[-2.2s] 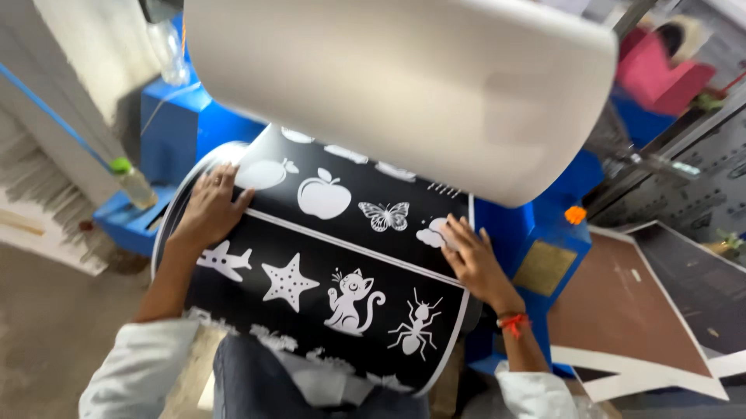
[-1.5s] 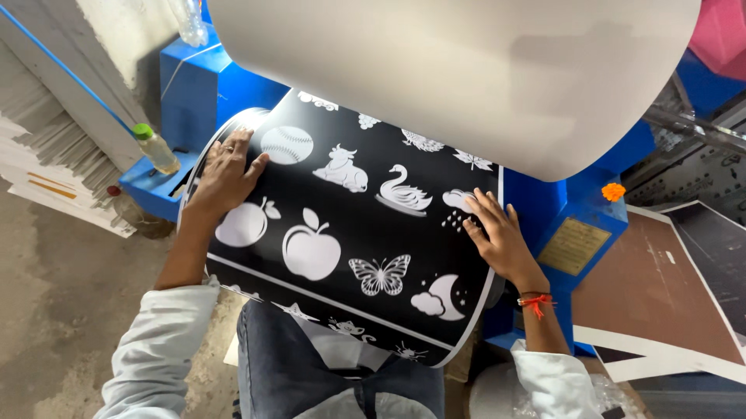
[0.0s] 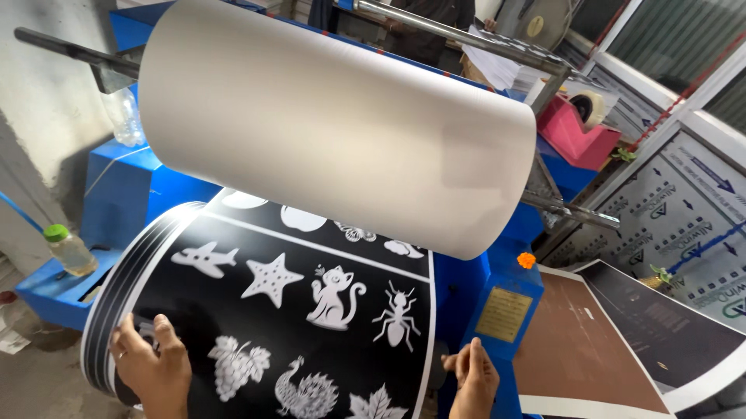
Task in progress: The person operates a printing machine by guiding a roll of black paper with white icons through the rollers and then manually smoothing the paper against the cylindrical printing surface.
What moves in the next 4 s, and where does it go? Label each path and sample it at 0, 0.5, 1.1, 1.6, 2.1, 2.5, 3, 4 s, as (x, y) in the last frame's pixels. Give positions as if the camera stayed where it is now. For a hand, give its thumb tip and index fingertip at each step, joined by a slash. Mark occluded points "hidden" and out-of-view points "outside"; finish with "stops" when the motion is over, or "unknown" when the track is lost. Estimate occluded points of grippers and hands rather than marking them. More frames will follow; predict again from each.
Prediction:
roll of black paper with white icons: (270, 320) (273, 317) (278, 318) (281, 318) (288, 318) (286, 320) (280, 320) (299, 307)
left hand: (163, 321)/(131, 320) (165, 331)/(127, 328) (153, 330)/(120, 323) (149, 332)/(118, 323) (160, 327)/(127, 315) (153, 327)/(124, 313) (153, 337)/(119, 324) (162, 337)/(134, 326)
right hand: (479, 338)/(461, 352) (463, 335)/(453, 359) (439, 328)/(429, 323) (438, 330)/(426, 330) (435, 330)/(420, 323) (437, 323)/(424, 320) (439, 332)/(419, 330) (451, 332)/(434, 323)

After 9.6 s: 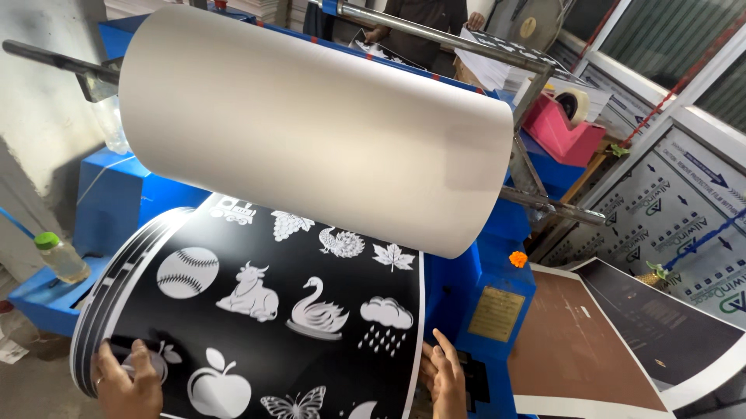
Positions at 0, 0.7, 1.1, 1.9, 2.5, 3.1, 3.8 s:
left hand: (142, 345)/(104, 343) (142, 346)/(105, 341) (143, 336)/(97, 345) (134, 345)/(81, 367) (142, 342)/(95, 352) (139, 346)/(102, 351) (117, 352)/(74, 360)
right hand: (437, 344)/(438, 333) (435, 342)/(433, 330) (436, 341)/(436, 330) (362, 410)/(368, 385) outside outside/(357, 408) (426, 378)/(423, 361)

